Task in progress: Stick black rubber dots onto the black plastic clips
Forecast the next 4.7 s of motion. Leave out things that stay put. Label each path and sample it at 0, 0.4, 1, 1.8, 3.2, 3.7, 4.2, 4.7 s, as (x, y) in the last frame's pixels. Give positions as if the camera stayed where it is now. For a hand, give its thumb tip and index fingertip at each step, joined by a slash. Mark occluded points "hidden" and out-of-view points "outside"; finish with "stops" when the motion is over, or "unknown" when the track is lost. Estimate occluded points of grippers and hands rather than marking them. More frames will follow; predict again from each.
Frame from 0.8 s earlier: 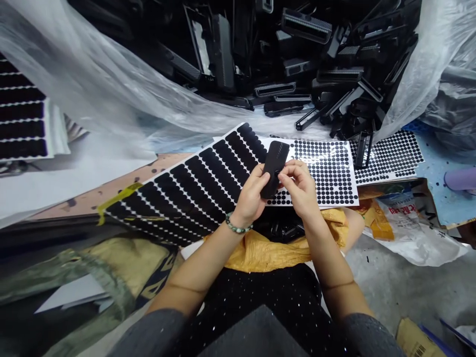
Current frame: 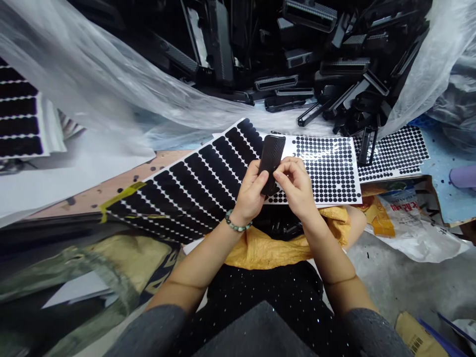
black plastic clip: (271, 164) (269, 162) (259, 155) (256, 172) hidden hidden hidden hidden
black plastic clip: (310, 114) (310, 114) (310, 114) (310, 114) (304, 116) (271, 161) (266, 164) (249, 150)
left hand: (267, 170)/(270, 165) (264, 168)/(268, 165) (257, 155)/(259, 153) (272, 182)/(254, 164) (299, 120)/(299, 123) (271, 165)/(271, 162) (264, 171)/(266, 164) (256, 154)/(251, 145)
right hand: (273, 170)/(275, 177) (273, 166)/(274, 174) (275, 167)/(277, 168) (281, 167)/(286, 176) (300, 169)/(297, 170) (282, 164)/(285, 168) (268, 168)/(281, 170) (277, 160)/(280, 165)

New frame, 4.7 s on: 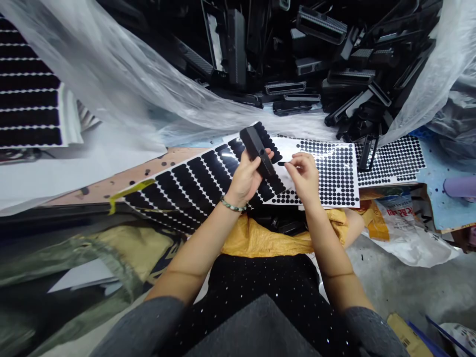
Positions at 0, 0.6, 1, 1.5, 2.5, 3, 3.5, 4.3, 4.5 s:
black plastic clip: (257, 152) (263, 172) (265, 174) (286, 182) (288, 179) (292, 190) hidden hidden hidden
black plastic clip: (292, 107) (292, 107) (292, 107) (292, 107) (292, 107) (292, 107) (297, 103) (283, 102) (274, 154)
left hand: (264, 156)/(258, 147) (277, 182)/(259, 162) (277, 182)/(258, 166) (277, 199)/(278, 169) (293, 183)/(291, 172) (298, 178)/(300, 178) (296, 115)/(302, 109) (291, 94)/(285, 93) (276, 148)/(279, 141)
right hand: (282, 162)/(284, 167) (286, 167)/(289, 176) (286, 171)/(298, 150) (300, 173)/(298, 153) (300, 175)/(299, 178) (303, 176)/(298, 163) (310, 185)/(304, 180) (303, 162)/(299, 164) (298, 159)/(296, 159)

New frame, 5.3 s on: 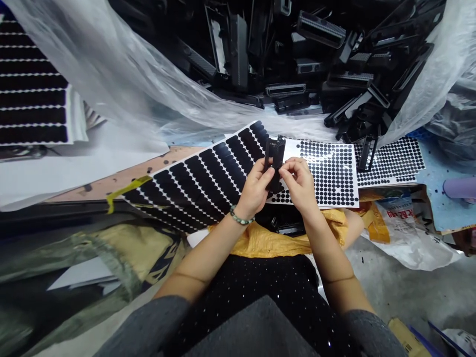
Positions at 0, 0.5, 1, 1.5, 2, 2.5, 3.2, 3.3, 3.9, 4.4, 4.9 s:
black plastic clip: (274, 165) (264, 156) (273, 169) (274, 171) (279, 171) (297, 204) hidden hidden hidden hidden hidden
black plastic clip: (286, 89) (286, 89) (286, 89) (286, 89) (286, 89) (286, 89) (280, 80) (274, 87) (283, 144) (285, 152) (259, 141)
left hand: (274, 168)/(275, 161) (264, 150)/(263, 147) (274, 164)/(276, 160) (276, 168)/(279, 163) (283, 173)/(280, 163) (299, 150)/(303, 145) (274, 104)/(278, 88) (273, 109)/(274, 94) (292, 164)/(282, 147) (291, 171)/(285, 152) (258, 142)/(260, 138)
right hand: (277, 168)/(279, 173) (275, 160)/(277, 163) (285, 158)/(289, 164) (286, 162)/(289, 167) (289, 162)/(298, 141) (307, 178)/(301, 173) (306, 157)/(302, 157) (303, 153)/(300, 153) (304, 151)/(306, 156) (287, 159)/(287, 164) (279, 155)/(280, 156)

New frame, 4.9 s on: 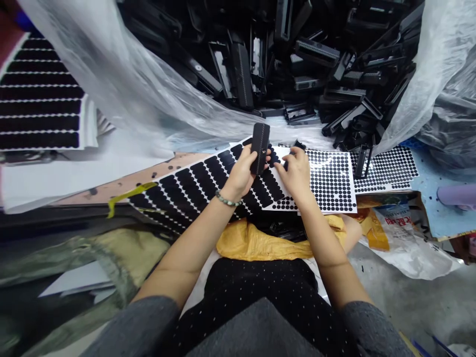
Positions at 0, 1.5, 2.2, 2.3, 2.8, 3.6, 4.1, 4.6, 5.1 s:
black plastic clip: (260, 149) (270, 170) hidden hidden hidden hidden hidden hidden hidden
black plastic clip: (299, 147) (299, 147) (296, 153) (299, 146) (283, 165) (275, 167) (253, 149) (263, 157) (270, 165)
left hand: (259, 150)/(260, 146) (279, 179)/(266, 162) (298, 162)/(294, 161) (295, 155)/(293, 155) (281, 167)/(283, 165) (271, 170)/(273, 165) (255, 150)/(255, 147) (271, 163)/(264, 149) (280, 175)/(267, 157)
right hand: (278, 162)/(279, 163) (284, 171)/(294, 151) (307, 183)/(302, 183) (302, 178)/(299, 179) (297, 169)/(299, 172) (279, 166)/(289, 166) (275, 159)/(273, 164) (294, 159)/(294, 164) (292, 163)/(292, 171)

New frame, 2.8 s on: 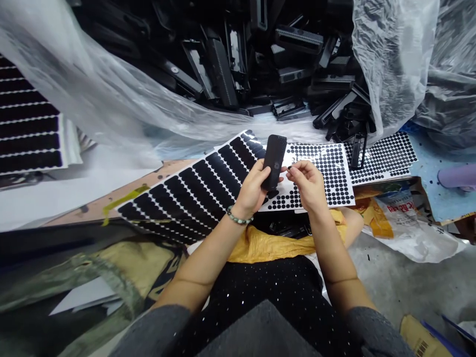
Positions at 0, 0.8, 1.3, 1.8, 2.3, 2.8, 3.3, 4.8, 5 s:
black plastic clip: (273, 164) (265, 166) (242, 149) (252, 157) (258, 165) (256, 169) hidden hidden hidden
black plastic clip: hidden hidden hidden hidden hidden hidden hidden (271, 96) (267, 149)
left hand: (272, 166)/(275, 163) (261, 169)/(264, 164) (245, 150)/(245, 147) (262, 162)/(253, 148) (270, 174)/(255, 157) (270, 175)/(253, 161) (276, 136)/(281, 131) (271, 108)/(270, 109) (267, 148)/(268, 145)
right hand: (289, 166)/(292, 169) (271, 165)/(281, 164) (267, 158)/(266, 163) (286, 155)/(286, 160) (281, 160)/(283, 169) (279, 162)/(291, 143) (291, 184)/(284, 177) (291, 155)/(288, 155) (285, 154)/(289, 153)

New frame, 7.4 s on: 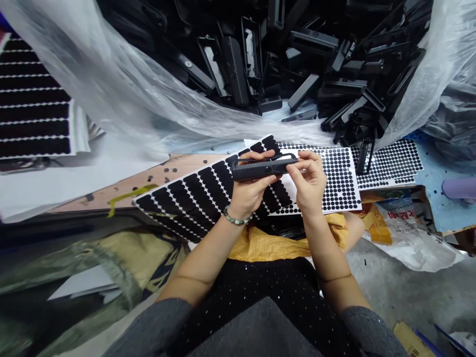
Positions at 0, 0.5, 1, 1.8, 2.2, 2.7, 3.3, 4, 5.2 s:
black plastic clip: (236, 71) (236, 71) (236, 71) (263, 134) (270, 166) (270, 165) (263, 152) (274, 169) (279, 176)
black plastic clip: (213, 67) (213, 67) (213, 67) (271, 146) (254, 135) stops
left hand: (278, 177)/(260, 160) (280, 181)/(267, 163) (255, 96)/(231, 60) (259, 126)/(272, 125) (281, 168)/(272, 156) (288, 184)/(276, 163) (264, 154)/(266, 145) (275, 171)/(281, 158) (282, 185)/(282, 169)
right hand: (286, 163)/(287, 169) (293, 164)/(294, 148) (306, 178)/(301, 173) (304, 161)/(307, 161) (288, 165)/(290, 170) (275, 174)/(277, 178) (275, 160)/(275, 163) (283, 157)/(287, 162) (302, 159)/(286, 152)

